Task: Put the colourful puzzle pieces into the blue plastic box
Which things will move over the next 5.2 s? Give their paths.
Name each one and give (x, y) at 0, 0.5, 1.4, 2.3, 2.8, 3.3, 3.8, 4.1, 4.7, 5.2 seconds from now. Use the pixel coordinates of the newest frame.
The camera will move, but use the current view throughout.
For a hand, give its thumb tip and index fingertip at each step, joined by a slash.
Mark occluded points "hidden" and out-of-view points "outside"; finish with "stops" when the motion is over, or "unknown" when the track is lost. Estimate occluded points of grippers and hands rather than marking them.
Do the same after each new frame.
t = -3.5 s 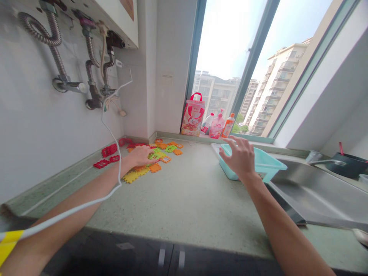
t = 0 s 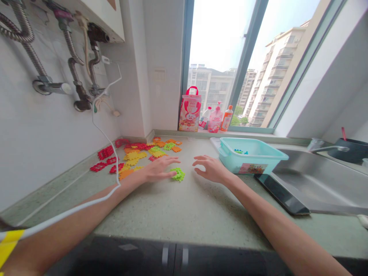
green puzzle piece: (178, 175) (178, 176) (184, 169) (219, 158) (238, 151) stops
green puzzle piece: hidden hidden hidden (152, 154) (180, 171) (179, 173) (187, 176) stops
left hand: (175, 173)/(181, 163) (168, 165)/(168, 161) (155, 162)/(152, 158) (156, 156)/(158, 151) (175, 175)/(177, 172) (175, 179)/(183, 166) (157, 165)/(158, 162) (156, 155)/(155, 151) (155, 157)/(154, 157) (158, 157)/(156, 153)
right hand: (196, 169)/(193, 167) (178, 183)/(171, 174) (189, 176)/(182, 172) (225, 141)/(225, 136) (182, 181)/(178, 170) (184, 177)/(181, 176) (184, 181)/(185, 179) stops

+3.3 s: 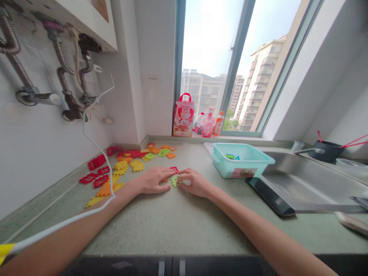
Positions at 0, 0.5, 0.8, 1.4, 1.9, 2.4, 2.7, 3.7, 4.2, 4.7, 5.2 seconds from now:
green puzzle piece: (174, 181) (181, 185) (181, 185) (183, 185) (183, 184) (185, 184) (182, 181) (185, 180) (186, 178) (196, 185) (194, 182)
green puzzle piece: (148, 156) (148, 156) (148, 156) (148, 156) (154, 160) (180, 180) (179, 179) hidden hidden hidden hidden
green puzzle piece: (164, 153) (164, 153) (164, 153) (164, 153) (164, 153) (164, 153) (164, 153) (172, 180) (172, 180) hidden hidden
green puzzle piece: hidden hidden hidden hidden hidden hidden hidden (172, 162) (168, 164) (172, 179) (174, 182)
red puzzle piece: (174, 169) hidden hidden hidden hidden (132, 177) stops
left hand: (170, 188)/(178, 174) (152, 174)/(153, 171) (151, 163)/(150, 158) (150, 166)/(148, 165) (153, 165)/(151, 161) (172, 195)/(179, 192) (161, 170)/(164, 167) (174, 183)/(178, 181) (169, 167)/(168, 161) (168, 184)/(174, 170) (172, 188)/(177, 171)
right hand: (179, 186)/(176, 185) (180, 190)/(181, 187) (180, 190)/(181, 187) (180, 189)/(181, 188) (181, 189)/(181, 188) (180, 190)/(174, 178) (180, 188)/(177, 181) (182, 186)/(181, 180) (183, 183)/(183, 177) (195, 186)/(194, 182) (196, 186)/(191, 180)

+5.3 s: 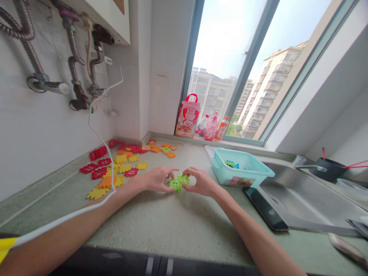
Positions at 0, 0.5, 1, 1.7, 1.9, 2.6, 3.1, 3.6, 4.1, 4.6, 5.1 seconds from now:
green puzzle piece: (183, 180) (175, 185) (174, 185) (176, 186) (178, 184) (181, 179) (244, 155) (237, 167) stops
green puzzle piece: (166, 150) (166, 150) (169, 159) (175, 177) (177, 182) (181, 178) (244, 154) hidden hidden hidden hidden
left hand: (173, 192)/(180, 172) (160, 161)/(161, 158) (174, 151)/(171, 149) (174, 184)/(177, 168) (175, 190)/(182, 173) (166, 192)/(174, 169) (169, 197)/(176, 177) (181, 206)/(185, 182) (168, 177)/(169, 169) (162, 169)/(159, 161) (156, 168)/(157, 162)
right hand: (184, 187)/(183, 178) (177, 193)/(175, 183) (177, 192)/(174, 183) (179, 192)/(181, 176) (179, 193)/(180, 179) (184, 184)/(183, 177) (241, 158)/(246, 156) (246, 156)/(252, 152) (186, 177)/(180, 170) (187, 179)/(182, 172) (185, 183)/(180, 176)

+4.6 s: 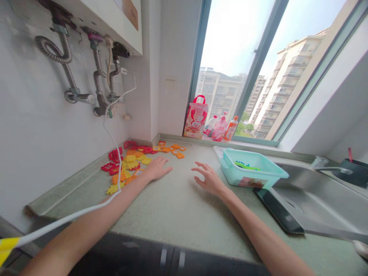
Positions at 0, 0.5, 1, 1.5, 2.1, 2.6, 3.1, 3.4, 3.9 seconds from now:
orange puzzle piece: (138, 189) (138, 189) (138, 189) (138, 189) (128, 193) (161, 190) (185, 178) stops
right hand: (196, 178)/(191, 171) (194, 181)/(189, 175) (193, 181)/(188, 176) (177, 185)/(173, 175) (132, 195)/(123, 189) (164, 199)/(156, 187) (186, 186)/(183, 175) stops

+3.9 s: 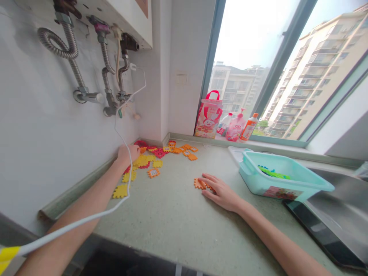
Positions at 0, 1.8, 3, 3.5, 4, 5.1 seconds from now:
left hand: (140, 149)/(138, 150) (147, 147)/(143, 148) (158, 155)/(151, 150) (148, 152)/(153, 151) (149, 152)/(148, 153) (171, 155)/(168, 158)

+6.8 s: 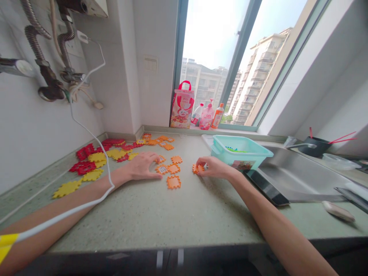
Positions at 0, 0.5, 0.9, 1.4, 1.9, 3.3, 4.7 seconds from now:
orange puzzle piece: (198, 169) (193, 159) (238, 141) hidden hidden hidden (235, 150)
orange puzzle piece: (174, 169) (174, 169) (174, 169) (174, 169) (175, 169) (206, 144) hidden
orange puzzle piece: (174, 182) (174, 182) (174, 182) (174, 182) (174, 182) (206, 145) hidden
left hand: (162, 177)/(160, 163) (165, 176)/(161, 165) (164, 175)/(163, 164) (164, 175)/(163, 164) (164, 173)/(163, 164) (164, 170)/(163, 162) (166, 171)/(165, 163)
right hand: (200, 173)/(198, 169) (194, 163)/(192, 156) (233, 141)/(239, 139) (229, 141)/(233, 139) (182, 174)/(178, 170) (208, 150)/(204, 146) (204, 153)/(200, 146)

